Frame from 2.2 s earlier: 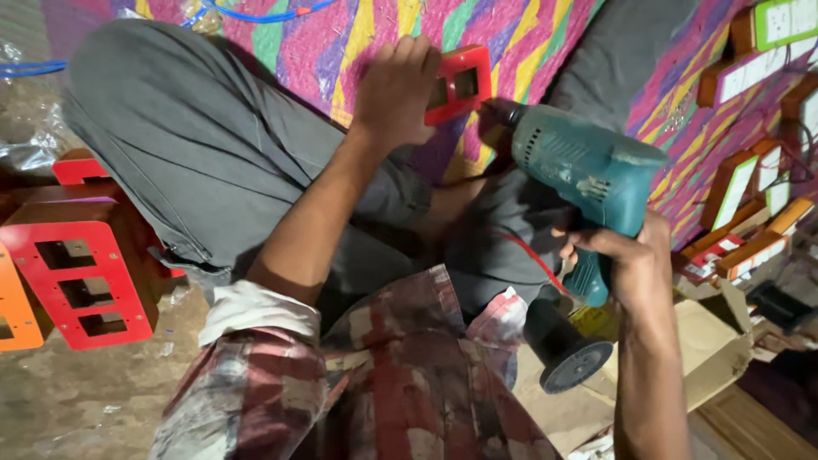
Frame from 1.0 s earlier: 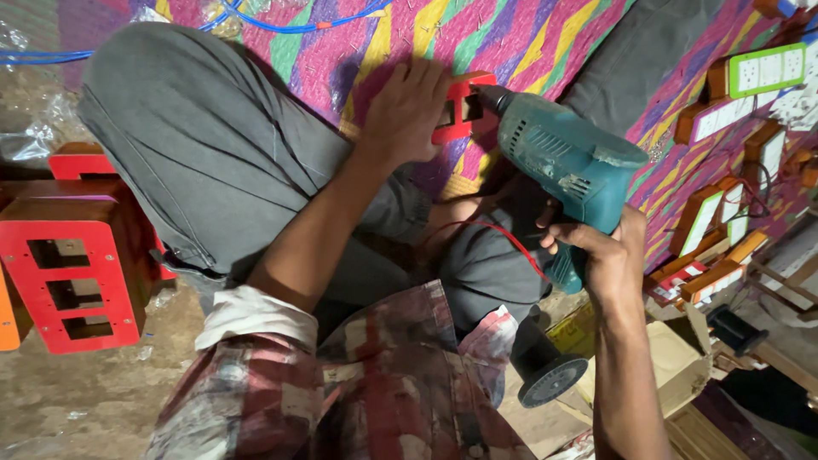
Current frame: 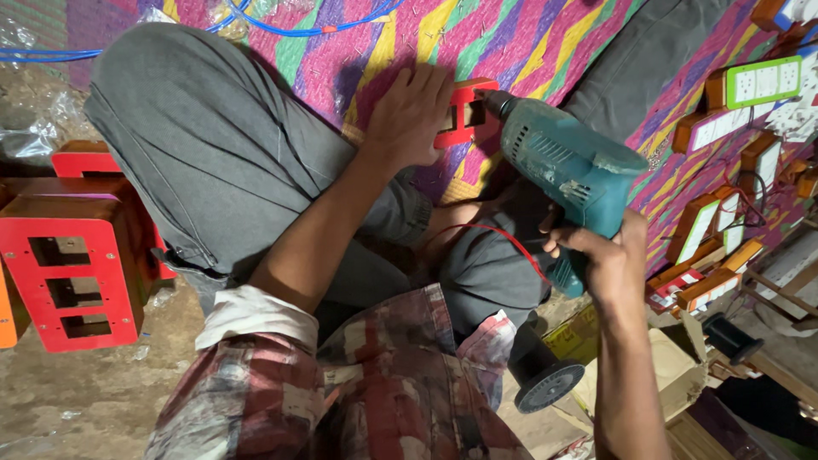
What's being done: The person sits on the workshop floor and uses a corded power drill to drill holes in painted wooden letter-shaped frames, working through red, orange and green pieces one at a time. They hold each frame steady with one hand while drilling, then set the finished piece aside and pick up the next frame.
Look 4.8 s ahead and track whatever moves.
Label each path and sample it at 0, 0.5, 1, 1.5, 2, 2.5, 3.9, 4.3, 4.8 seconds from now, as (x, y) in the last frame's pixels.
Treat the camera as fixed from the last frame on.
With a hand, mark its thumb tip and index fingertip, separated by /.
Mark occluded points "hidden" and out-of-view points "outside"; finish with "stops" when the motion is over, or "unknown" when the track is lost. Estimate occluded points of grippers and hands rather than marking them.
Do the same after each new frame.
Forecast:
teal corded power drill: (571, 169) (592, 134) (580, 159) (573, 150) (567, 194) (544, 222) (544, 218) stops
red three-window faceplate: (446, 115) (446, 115) (438, 108) (440, 88) (431, 99) (432, 103) (438, 104) stops
open wooden box base: (438, 166) (443, 161) (429, 160) (433, 141) (427, 150) (428, 154) (434, 154) stops
left hand: (433, 145)/(446, 79) (433, 144)/(445, 84) (447, 121)/(463, 97) (452, 122)/(434, 54) (421, 102)/(441, 54) (421, 105)/(439, 60) (427, 103)/(445, 61) stops
right hand: (571, 234)/(557, 212) (607, 195)/(588, 188) (576, 204)/(566, 198) (563, 192)/(556, 190) (560, 249)/(549, 229) (539, 286)/(529, 265) (546, 280)/(530, 252) stops

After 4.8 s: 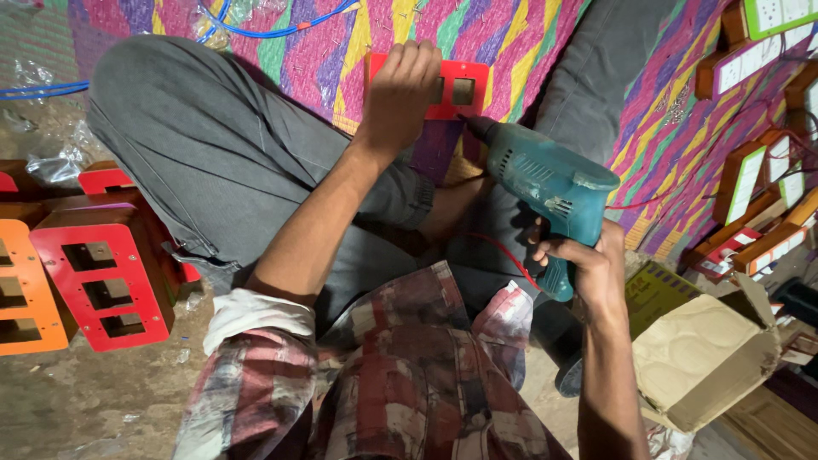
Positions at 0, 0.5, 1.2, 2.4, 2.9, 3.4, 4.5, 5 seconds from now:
teal corded power drill: (553, 181) (552, 182) (556, 161) (581, 124) (582, 119) (579, 119) (598, 105) (569, 113)
left hand: (421, 88)/(430, 44) (420, 89)/(430, 43) (414, 115)/(436, 58) (420, 128)/(438, 59) (422, 128)/(439, 60) (422, 128)/(438, 58) (429, 126)/(439, 60) (428, 114)/(433, 91)
right hand: (563, 251)/(543, 222) (565, 251)/(544, 222) (574, 223)/(562, 213) (600, 192)/(577, 172) (604, 191)/(580, 172) (604, 192)/(577, 172) (617, 170)/(606, 162) (566, 153)/(557, 151)

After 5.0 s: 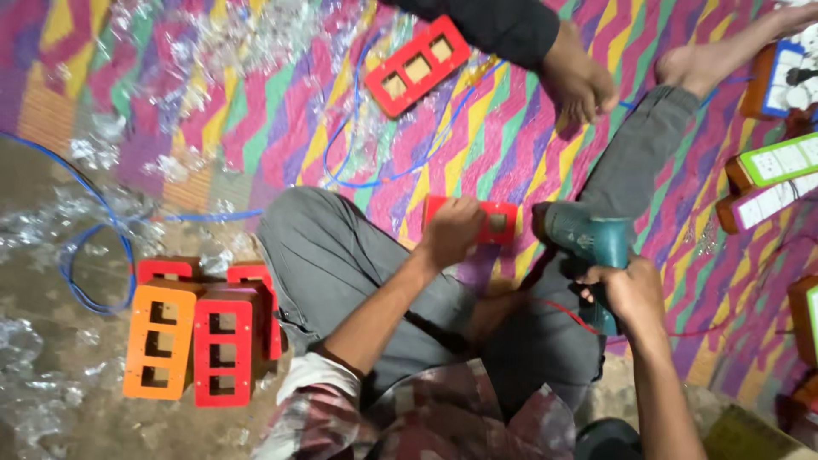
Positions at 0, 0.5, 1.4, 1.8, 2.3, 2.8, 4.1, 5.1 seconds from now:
teal corded power drill: (591, 240) (587, 231) (586, 237) (579, 236) (578, 236) (582, 240) (577, 236) (574, 235)
red three-window faceplate: (470, 220) (465, 211) (471, 163) (449, 164) (471, 136) (461, 145) (468, 140) (461, 133)
open wooden box base: (473, 258) (469, 250) (469, 222) stops
left hand: (474, 240)/(477, 223) (460, 225)/(462, 221) (456, 173)/(451, 174) (449, 158)/(449, 162) (457, 149)/(460, 154) (458, 150)/(439, 165) (465, 149)/(444, 164) (456, 146)/(438, 160)
right hand: (592, 273)/(586, 271) (587, 260)/(581, 262) (592, 265)/(581, 273) (577, 270)/(575, 272) (575, 273)/(576, 276) (574, 280)/(575, 279) (573, 276)/(575, 279) (569, 274)/(576, 277)

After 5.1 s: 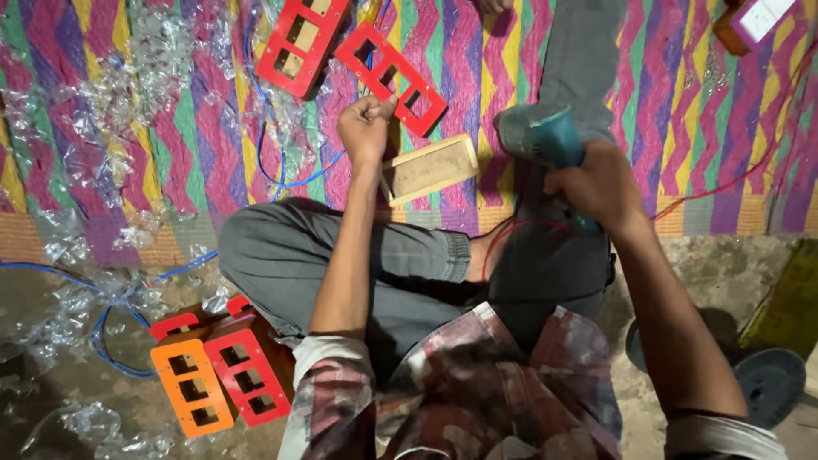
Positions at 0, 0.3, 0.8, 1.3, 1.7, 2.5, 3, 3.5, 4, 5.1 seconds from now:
teal corded power drill: (544, 138) (559, 154) (539, 149) (525, 152) (522, 150) (512, 192) (515, 188) (490, 190) (491, 196) (516, 193)
red three-window faceplate: (391, 79) (397, 78) (395, 82) (408, 89) (426, 80) (396, 80) (395, 81) (405, 74) (400, 73) (383, 76)
left hand: (393, 95)/(380, 119) (395, 102)/(384, 125) (394, 106)/(382, 128) (403, 113)/(394, 128) (409, 110)/(403, 123) (394, 101)/(389, 113) (395, 97)/(395, 105) (401, 97)/(397, 111) (395, 94)/(394, 108) (384, 95)/(386, 108)
right hand: (553, 181)/(562, 181) (574, 205)/(562, 196) (548, 213)/(540, 193) (538, 219)/(536, 203) (532, 224)/(525, 207) (513, 263)/(512, 249) (513, 261)/(511, 246) (496, 259)/(500, 245) (491, 264)/(497, 246) (516, 269)/(513, 248)

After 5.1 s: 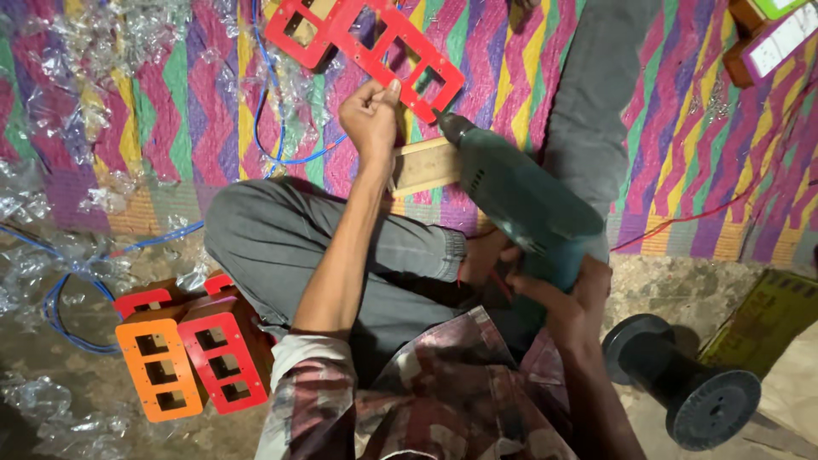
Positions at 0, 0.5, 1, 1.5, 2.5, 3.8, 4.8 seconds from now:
teal corded power drill: (528, 198) (536, 205) (516, 208) (515, 192) stops
right hand: (519, 275)/(517, 254) (524, 286)/(523, 261) (511, 282)/(510, 265) (512, 268)/(508, 249) (518, 264)/(508, 239) stops

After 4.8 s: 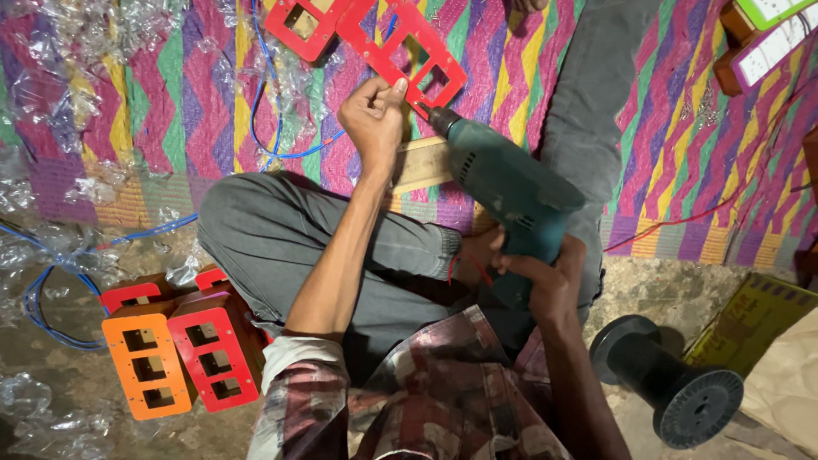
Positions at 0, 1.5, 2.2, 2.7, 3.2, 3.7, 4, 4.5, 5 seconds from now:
teal corded power drill: (514, 185) (557, 146) (533, 131) (508, 143) stops
red three-window faceplate: (403, 52) (384, 44) (390, 93) (463, 176) (437, 80) (429, 120) (445, 133) (434, 140) (431, 140)
left hand: (400, 83)/(400, 89) (385, 80)/(385, 86) (383, 127)/(376, 122) (427, 202)/(443, 180) (343, 158)/(334, 153) (367, 139)/(362, 135) (382, 135)/(393, 129) (384, 137)/(393, 136) (383, 138)/(392, 137)
right hand: (511, 258)/(503, 237) (547, 196)/(539, 176) (532, 197)/(564, 166) (540, 204)/(491, 185) (462, 148)/(458, 101) (471, 161)/(464, 127) (481, 173)/(461, 166) (471, 175)/(451, 169) (465, 176)/(445, 173)

